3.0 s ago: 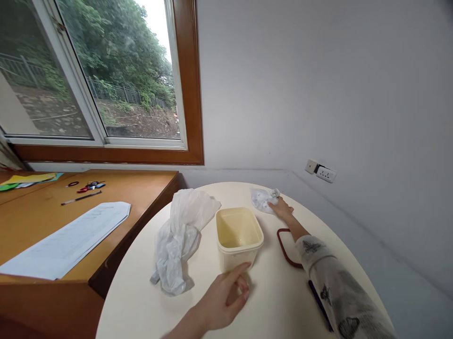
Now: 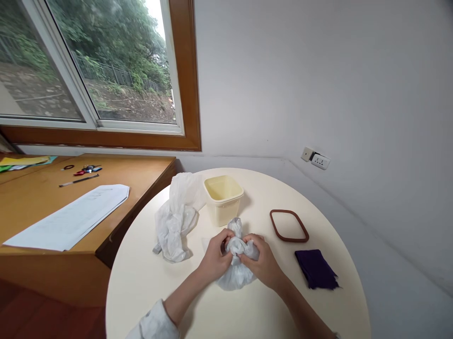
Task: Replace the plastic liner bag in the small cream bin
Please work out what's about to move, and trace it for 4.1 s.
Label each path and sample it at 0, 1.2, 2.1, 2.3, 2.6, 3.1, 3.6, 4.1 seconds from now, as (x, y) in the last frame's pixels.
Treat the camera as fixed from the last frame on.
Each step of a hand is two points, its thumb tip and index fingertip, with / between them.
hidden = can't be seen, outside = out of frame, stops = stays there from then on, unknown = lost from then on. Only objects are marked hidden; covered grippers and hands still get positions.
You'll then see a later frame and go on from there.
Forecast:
knotted white plastic bag: (236, 259) (232, 258) (235, 257) (234, 249) (231, 244) (229, 259) (240, 260) (228, 239)
left hand: (236, 249)/(235, 245) (227, 242)/(223, 249) (226, 232)/(227, 232) (226, 229)/(230, 226) (226, 216)/(238, 212) (234, 224)/(245, 206) (205, 215)/(215, 210) (224, 194)/(242, 196)
right hand: (242, 254)/(242, 247) (239, 255)/(242, 261) (262, 231)/(265, 229) (262, 232)/(263, 232) (250, 244)/(252, 229) (251, 245)/(247, 233) (266, 248)/(261, 244) (245, 250)/(247, 218)

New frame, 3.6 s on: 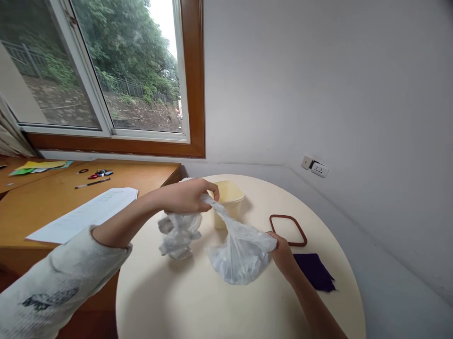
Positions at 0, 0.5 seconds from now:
knotted white plastic bag: (239, 251) (228, 231)
left hand: (210, 209)/(218, 206) (226, 191)/(241, 193)
right hand: (264, 245)/(259, 242) (243, 242)/(246, 216)

